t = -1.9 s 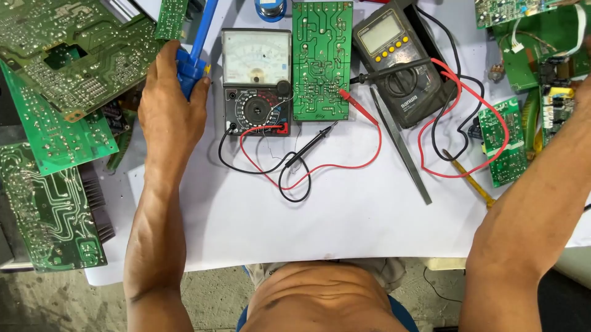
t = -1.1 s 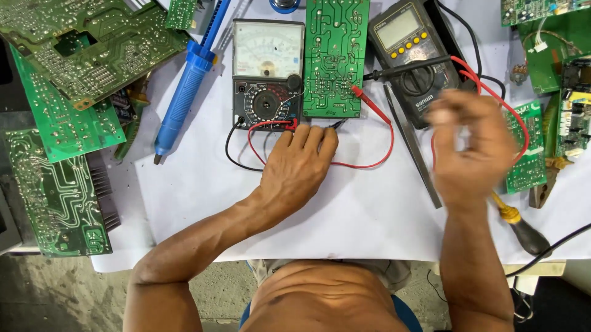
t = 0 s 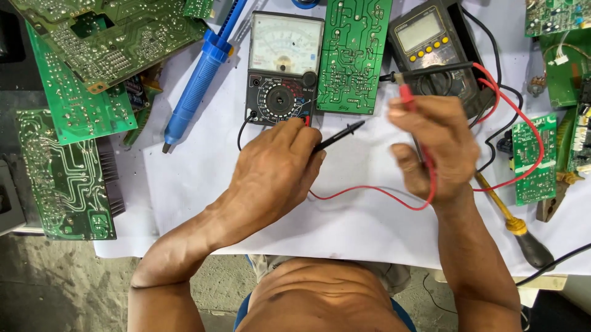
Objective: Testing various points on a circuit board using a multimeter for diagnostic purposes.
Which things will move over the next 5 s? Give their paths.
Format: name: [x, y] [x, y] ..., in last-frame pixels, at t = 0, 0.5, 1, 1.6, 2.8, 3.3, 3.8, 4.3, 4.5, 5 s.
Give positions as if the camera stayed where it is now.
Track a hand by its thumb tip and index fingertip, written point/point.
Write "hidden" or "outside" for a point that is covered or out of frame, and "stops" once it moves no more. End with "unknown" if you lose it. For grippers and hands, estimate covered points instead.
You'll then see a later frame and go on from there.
red multimeter probe: [413, 113] [361, 87] [381, 93] [378, 108] [378, 106] [378, 108] [378, 103] [381, 110] stops
black multimeter probe: [336, 137] [325, 109] [310, 109] [309, 117] stops
left hand: [321, 152]/[311, 145] [344, 112]/[353, 67] [332, 104]/[339, 89] [326, 102]/[334, 96] [325, 103]/[334, 94] [325, 101]/[335, 94] [322, 99]/[330, 94] [327, 103]/[335, 95] stops
right hand: [399, 149]/[395, 117] [345, 102]/[350, 88] [365, 84]/[365, 73] [359, 91]/[361, 90] [361, 89]/[361, 85] [361, 90]/[361, 86] [361, 88]/[362, 82] [360, 94]/[362, 93] stops

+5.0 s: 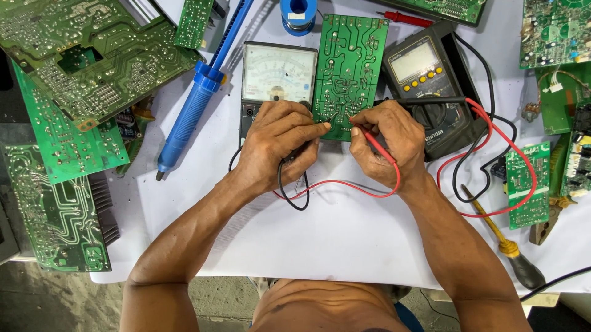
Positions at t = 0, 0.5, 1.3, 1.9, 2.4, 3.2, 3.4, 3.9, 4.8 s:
red multimeter probe: [375, 143] [375, 143] [362, 132] [362, 134] [361, 136] [362, 130] [364, 130] [368, 128] [368, 124]
black multimeter probe: [298, 151] [298, 152] [294, 149] [297, 149] [296, 150] [298, 147] [305, 142] [314, 141] [315, 131]
left hand: [318, 135]/[328, 132] [318, 135]/[327, 132] [313, 130]/[321, 129] [314, 131]/[324, 126] [313, 128]/[322, 121] [315, 129]/[326, 122] [318, 130]/[331, 120] [324, 134]/[336, 123] [324, 128]/[337, 113]
right hand: [355, 123]/[356, 122] [355, 124]/[354, 122] [343, 121]/[341, 112] [341, 123]/[341, 115] [339, 125]/[339, 113] [346, 119]/[346, 108] [348, 117]/[347, 107] [353, 115]/[352, 104] [355, 110]/[353, 97]

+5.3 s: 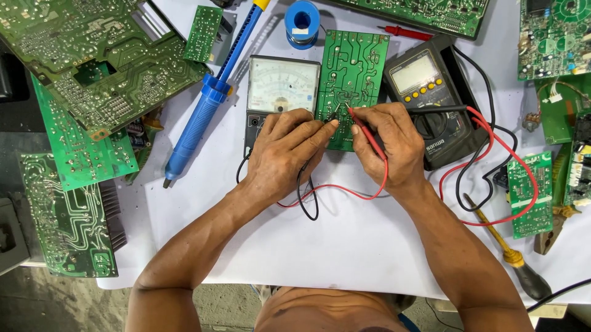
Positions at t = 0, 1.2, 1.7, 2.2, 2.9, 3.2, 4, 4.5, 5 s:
red multimeter probe: [368, 135] [369, 130] [370, 132] [365, 127] [366, 127] [372, 126] [379, 127] [376, 127] [368, 127]
black multimeter probe: [317, 141] [321, 138] [322, 137] [320, 136] [319, 132] [322, 128] [325, 130] [323, 128] [318, 132]
left hand: [325, 139]/[337, 125] [326, 133]/[341, 117] [325, 133]/[340, 116] [326, 132]/[338, 118] [326, 128]/[337, 113] [328, 126]/[340, 107] [330, 129]/[345, 109] [327, 128]/[341, 108] [322, 131]/[336, 113]
right hand: [355, 122]/[355, 111] [359, 118]/[358, 108] [358, 119]/[358, 107] [351, 115]/[351, 103] [352, 115]/[354, 103] [359, 112]/[361, 101] [370, 114]/[373, 104] [364, 115]/[364, 103] [355, 117]/[354, 101]

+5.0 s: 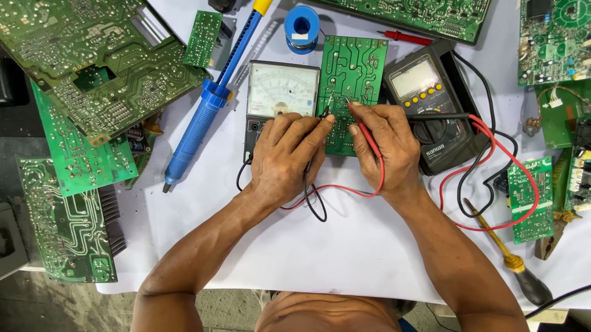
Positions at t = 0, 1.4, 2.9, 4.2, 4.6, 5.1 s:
red multimeter probe: [366, 132] [367, 141] [368, 147] [363, 148] stops
black multimeter probe: [316, 136] [309, 155] [301, 160] [301, 164] stops
left hand: [320, 136]/[334, 118] [325, 145]/[330, 130] [319, 147]/[326, 137] [317, 148]/[324, 138] [312, 150]/[320, 143] [313, 149]/[321, 146]
right hand: [352, 121]/[352, 105] [354, 129]/[353, 121] [349, 134]/[349, 128] [343, 138]/[343, 130] stops

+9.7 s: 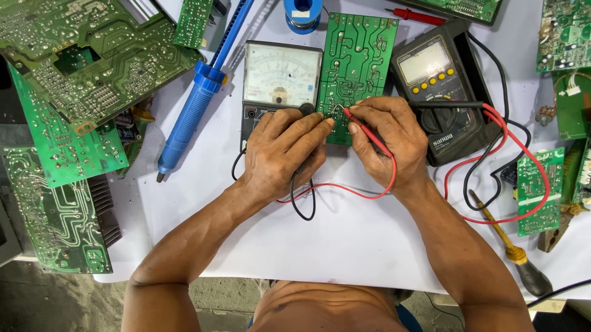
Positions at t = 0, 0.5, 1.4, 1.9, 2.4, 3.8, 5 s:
red multimeter probe: [368, 132] [372, 137] [376, 138] [373, 134] [377, 139] stops
right hand: [353, 121]/[354, 112] [353, 123]/[355, 113] [360, 124]/[359, 117] [359, 121]/[360, 114] [362, 124]/[362, 119] [367, 126]/[365, 123] [366, 127]/[364, 123]

